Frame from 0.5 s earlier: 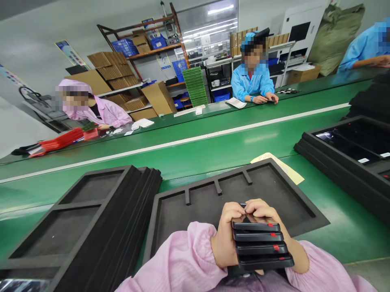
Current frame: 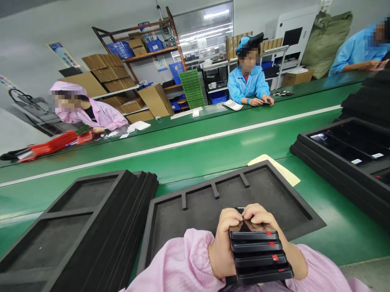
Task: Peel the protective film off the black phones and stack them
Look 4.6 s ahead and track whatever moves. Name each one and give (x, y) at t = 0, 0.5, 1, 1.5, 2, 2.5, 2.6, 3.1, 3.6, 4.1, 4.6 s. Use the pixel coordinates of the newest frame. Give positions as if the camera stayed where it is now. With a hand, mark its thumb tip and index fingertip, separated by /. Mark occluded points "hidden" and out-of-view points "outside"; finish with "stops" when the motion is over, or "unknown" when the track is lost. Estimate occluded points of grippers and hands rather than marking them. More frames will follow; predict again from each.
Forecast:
stack of black phones: (258, 252) (256, 248) (244, 212) (237, 210) (235, 209) (237, 212) (237, 211) (238, 212) (238, 209) (241, 204) (248, 226)
left hand: (256, 265)/(238, 224) (253, 256)/(236, 222) (223, 178)/(232, 179) (223, 170)/(230, 172) (224, 173)/(229, 174) (227, 174)/(231, 173) (227, 174)/(231, 173) (227, 174)/(231, 174) (223, 168)/(231, 173) (246, 226)/(232, 196) (244, 236)/(238, 209)
right hand: (252, 250)/(252, 225) (247, 242)/(245, 218) (245, 222)/(238, 190) (241, 216)/(235, 190) (244, 206)/(236, 187) (240, 198)/(241, 203) (241, 196)/(245, 204) (246, 197)/(237, 190) (248, 205)/(235, 213) (240, 223)/(238, 194) (254, 254)/(247, 215)

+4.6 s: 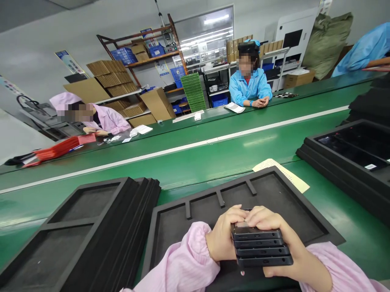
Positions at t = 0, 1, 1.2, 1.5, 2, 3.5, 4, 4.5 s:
stack of black phones: (260, 243) (266, 255) (266, 256) (264, 249) (261, 232) (235, 183) (236, 194) (237, 205)
left hand: (255, 253)/(247, 223) (254, 259)/(248, 229) (254, 258)/(249, 227) (255, 254)/(248, 225) (246, 221)/(256, 221) unknown
right hand: (271, 281)/(260, 233) outside/(264, 242) outside/(265, 242) (274, 287)/(263, 237) (307, 202)/(269, 196) (235, 193)/(229, 184) unknown

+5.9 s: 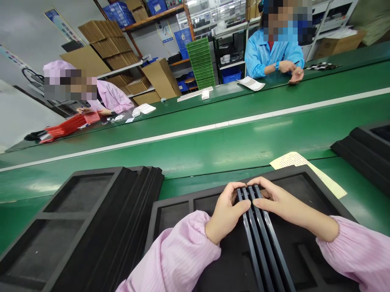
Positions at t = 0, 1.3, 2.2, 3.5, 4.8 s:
stack of black phones: (263, 239) (264, 242) (271, 241) (302, 288) (237, 238)
left hand: (250, 204)/(246, 187) (258, 217)/(242, 179) (286, 290)/(257, 281) outside/(256, 228) (227, 252)/(235, 230)
right hand: (252, 201)/(246, 188) (259, 214)/(246, 180) (251, 228)/(253, 183) unknown

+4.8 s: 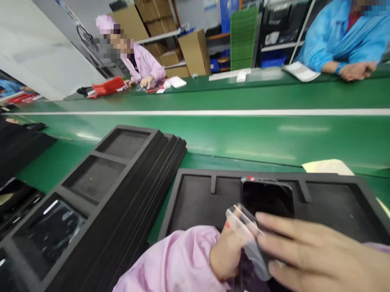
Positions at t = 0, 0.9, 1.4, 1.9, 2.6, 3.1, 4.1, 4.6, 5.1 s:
stack of black phones: (268, 223) (266, 245) (260, 241) (266, 249) (278, 240) (260, 225) (265, 219) (268, 216) (260, 227)
black phone: (269, 223) (262, 245) (267, 243) (297, 232) (350, 212) stops
clear protective film: (249, 239) (229, 200) (267, 243) (297, 232) (350, 212) stops
clear protective film: hidden hidden hidden (267, 250) (281, 240) (249, 232) (251, 238) (252, 240) (263, 229)
left hand: (261, 231)/(263, 215) (254, 215)/(256, 207) (247, 211)/(251, 205) (262, 224)/(261, 217) (276, 261)/(275, 231) (257, 213)/(257, 207) unknown

